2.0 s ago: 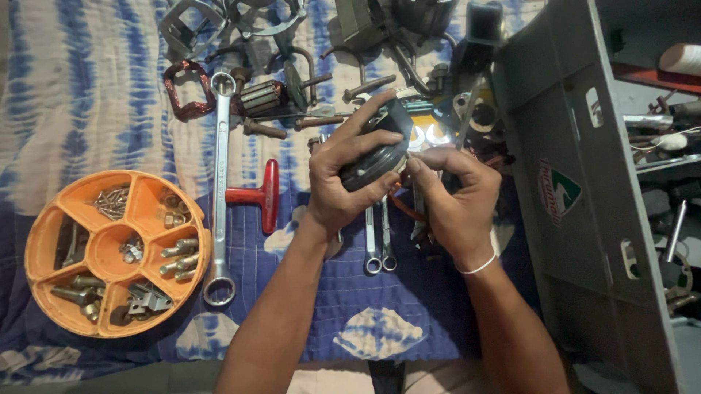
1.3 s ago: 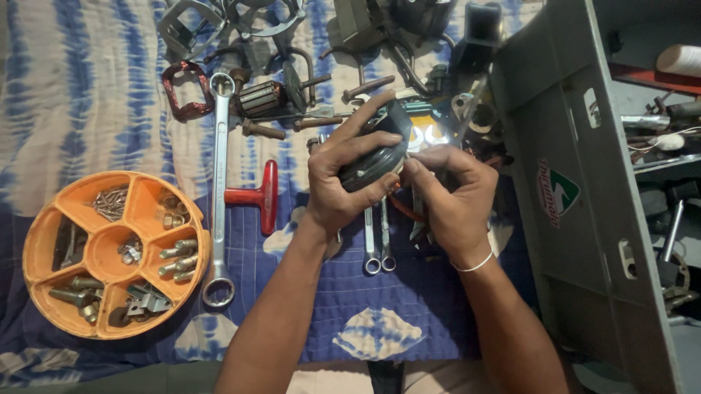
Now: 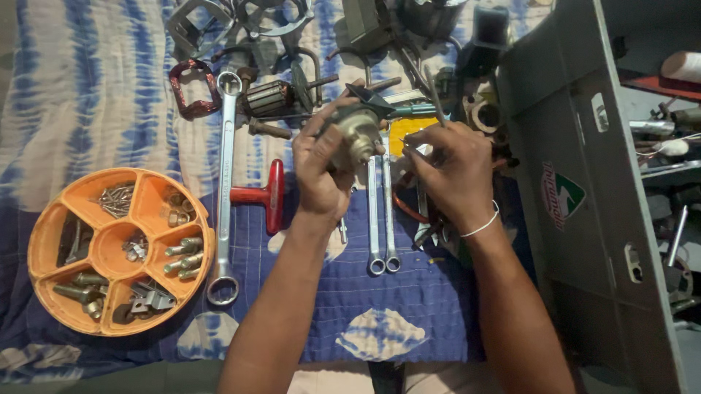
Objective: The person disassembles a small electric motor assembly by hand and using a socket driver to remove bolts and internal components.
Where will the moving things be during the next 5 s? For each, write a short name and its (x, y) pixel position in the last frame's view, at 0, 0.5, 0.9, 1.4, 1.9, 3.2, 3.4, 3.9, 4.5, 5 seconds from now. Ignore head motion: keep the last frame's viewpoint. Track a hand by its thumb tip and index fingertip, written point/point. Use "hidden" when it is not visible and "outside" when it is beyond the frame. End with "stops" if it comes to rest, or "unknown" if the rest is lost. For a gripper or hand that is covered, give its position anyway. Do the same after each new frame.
round metal motor assembly with black bracket: (354, 131) (341, 125) (336, 124) (339, 124) (341, 129) stops
T-shaped socket driver: (442, 118) (493, 141) (453, 182) (455, 175) (442, 176) (431, 177) (428, 177) (430, 178) (428, 177) (410, 182)
left hand: (334, 130)/(356, 100) (307, 112)/(333, 85) (298, 111)/(334, 87) (301, 122)/(343, 84) (309, 117)/(338, 84) (277, 119)/(335, 96) (299, 132)/(342, 102) (290, 129)/(332, 95) (318, 139)/(345, 105) (311, 128)/(340, 96)
right hand: (408, 152)/(411, 140) (507, 141)/(477, 125) (435, 191)/(434, 131) (437, 174)/(433, 152) (436, 169)/(429, 165) (430, 173)/(422, 170) (432, 171)/(420, 169) (433, 172)/(422, 168) (434, 171)/(422, 165) (406, 199)/(395, 186)

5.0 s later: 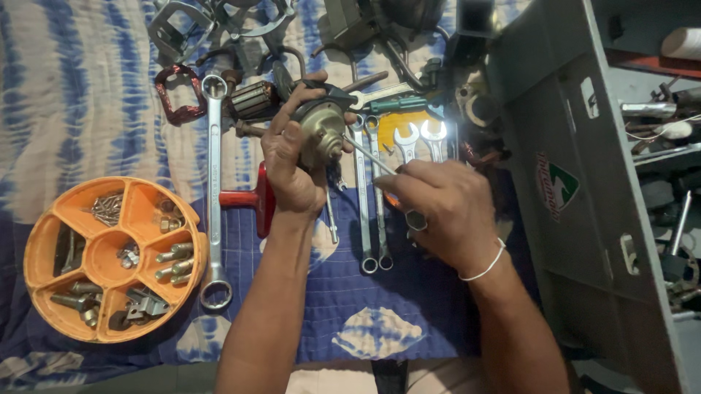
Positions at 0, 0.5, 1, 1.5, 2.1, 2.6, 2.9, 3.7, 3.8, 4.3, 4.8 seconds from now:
round metal motor assembly with black bracket: (322, 130) (318, 130) (306, 126) (323, 124) (320, 125) (318, 126) (317, 125) (307, 123) (306, 122) (318, 128) (307, 126)
T-shaped socket driver: (396, 176) (415, 192) (405, 173) (442, 161) (409, 184) (440, 152) (408, 180) (403, 189) (405, 189) (422, 182) (432, 160)
left hand: (290, 127)/(322, 92) (289, 128)/(321, 91) (259, 119)/(305, 90) (294, 123)/(323, 85) (282, 116)/(317, 84) (279, 120)/(316, 85) (276, 118)/(312, 83) (263, 115)/(299, 84) (266, 117)/(300, 80) (284, 125)/(319, 87) (268, 125)/(305, 91)
right hand: (394, 194)/(381, 181) (405, 197)/(400, 170) (381, 185)/(373, 171) (476, 158)/(432, 135) (382, 217)/(383, 159) (436, 154)/(506, 99) (406, 174)/(387, 161) (389, 213)/(395, 142) (397, 209)/(398, 157) (404, 217)/(398, 146) (434, 162)/(442, 107)

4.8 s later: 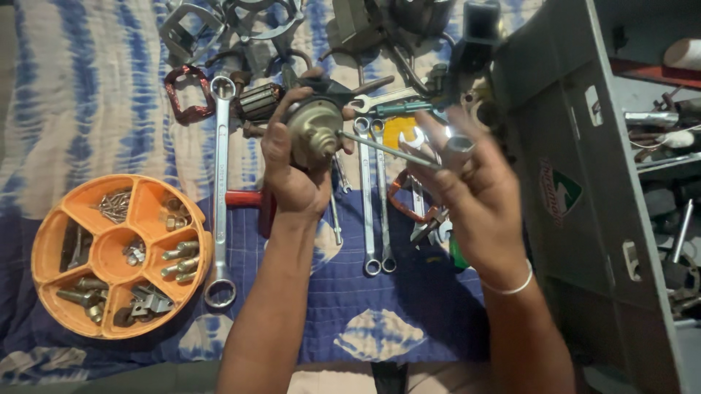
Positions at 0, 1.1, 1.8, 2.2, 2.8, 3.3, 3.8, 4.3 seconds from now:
round metal motor assembly with black bracket: (314, 129) (323, 130) (308, 130) (322, 133) (315, 134) (315, 133) (332, 138) (322, 135)
T-shaped socket driver: (436, 165) (436, 165) (404, 173) (432, 181) (422, 194) (425, 181) (414, 185) (430, 192)
left hand: (276, 128)/(313, 95) (285, 126)/(323, 93) (261, 121)/(301, 90) (289, 131)/(321, 95) (283, 139)/(313, 95) (269, 134)/(313, 102) (302, 138)/(338, 106) (281, 130)/(322, 100)
right hand: (439, 168)/(446, 113) (444, 189)/(551, 160) (398, 187)/(409, 190) (421, 174)/(441, 144) (434, 178)/(442, 150) (415, 182)/(436, 163) (432, 202)/(405, 188) (450, 230)/(446, 127)

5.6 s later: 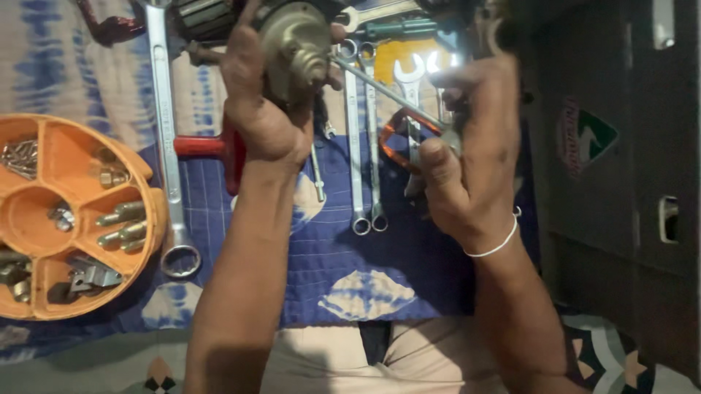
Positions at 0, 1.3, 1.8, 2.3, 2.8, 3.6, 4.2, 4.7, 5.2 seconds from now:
round metal motor assembly with black bracket: (296, 49) (306, 93) (299, 112) (298, 105) (285, 96) (283, 82) (296, 93) (281, 92) (268, 89)
T-shaped socket driver: (438, 128) (523, 122) (434, 152) (471, 157) (477, 141) (439, 112) (448, 146) (419, 149) (397, 175)
left hand: (243, 49)/outside (324, 85)/(320, 90) (326, 100)/(318, 101) (316, 98)/(309, 93) (291, 92)/(291, 77) (230, 90)/(249, 40) (249, 94)/(285, 45) (231, 91)/(281, 41) (202, 89)/(261, 43)
right hand: (434, 150)/(436, 86) (505, 140)/(590, 105) (456, 153)/(466, 123) (452, 185)/(463, 161) (436, 161)/(507, 101) (457, 121)/(456, 77) (452, 133)/(495, 75) (419, 145)/(532, 97) (400, 201)/(484, 57)

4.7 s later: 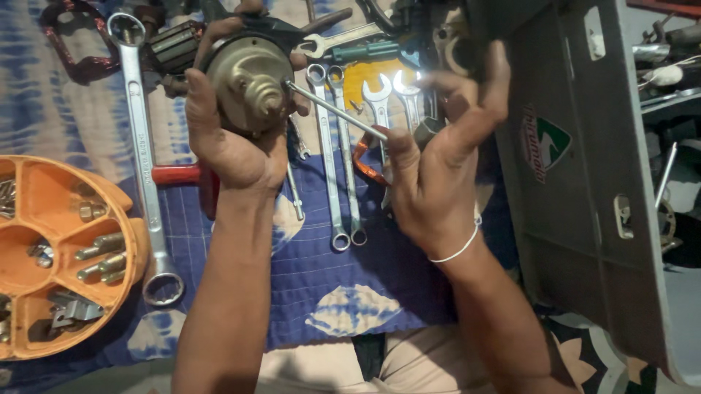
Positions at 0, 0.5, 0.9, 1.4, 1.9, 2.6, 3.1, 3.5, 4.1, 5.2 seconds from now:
round metal motor assembly with black bracket: (251, 83) (238, 81) (239, 79) (257, 84) (281, 91) (262, 82) (261, 81) (263, 83) (243, 83) (263, 80)
T-shaped socket driver: (392, 138) (372, 165) (396, 115) (380, 158) (433, 125) (394, 145) (416, 126) (399, 160) (414, 134) (405, 132)
left hand: (196, 82)/(250, 32) (167, 81)/(230, 35) (174, 77)/(229, 31) (201, 75)/(259, 33) (245, 104)/(281, 48) (211, 83)/(261, 37) (209, 77)/(256, 31) (212, 84)/(267, 39) (162, 83)/(229, 36) (220, 71)/(254, 23)
right hand: (392, 134)/(498, 81) (375, 191)/(453, 44) (395, 136)/(417, 56) (353, 168)/(371, 165) (439, 169)/(459, 90) (388, 119)/(379, 127) (439, 113)/(441, 61) (395, 132)/(570, 97) (410, 139)/(498, 65) (413, 195)/(449, 90)

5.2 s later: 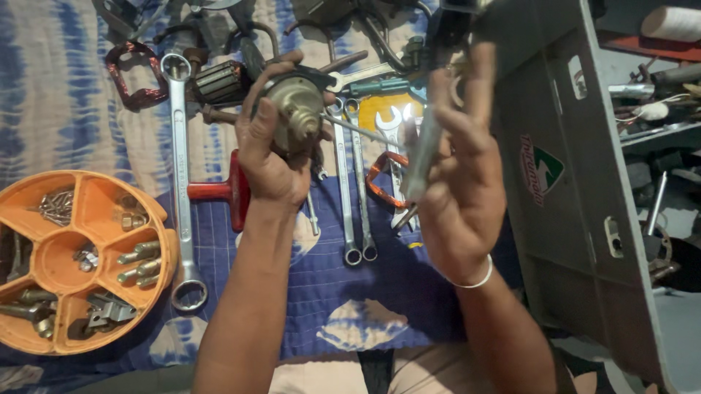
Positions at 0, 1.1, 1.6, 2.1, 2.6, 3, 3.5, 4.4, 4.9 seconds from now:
round metal motor assembly with black bracket: (295, 109) (290, 112) (289, 110) (289, 109) (283, 109) (290, 109) (308, 114) (297, 112) (304, 113)
T-shaped socket driver: (414, 151) (359, 137) (425, 139) (404, 165) (416, 155) (378, 139) (445, 125) (424, 164) (389, 139)
left hand: (263, 103)/(289, 64) (255, 105)/(289, 74) (273, 109)/(292, 75) (264, 104)/(286, 72) (253, 110)/(277, 72) (258, 103)/(285, 73) (296, 112)/(310, 80) (274, 109)/(296, 76) (277, 103)/(302, 69)
right hand: (420, 201)/(447, 120) (367, 177)/(395, 194) (423, 164)/(486, 66) (364, 180)/(397, 188) (405, 162)/(437, 98) (377, 178)/(378, 172) (484, 124)/(502, 83) (430, 144)/(454, 94) (404, 161)/(386, 155)

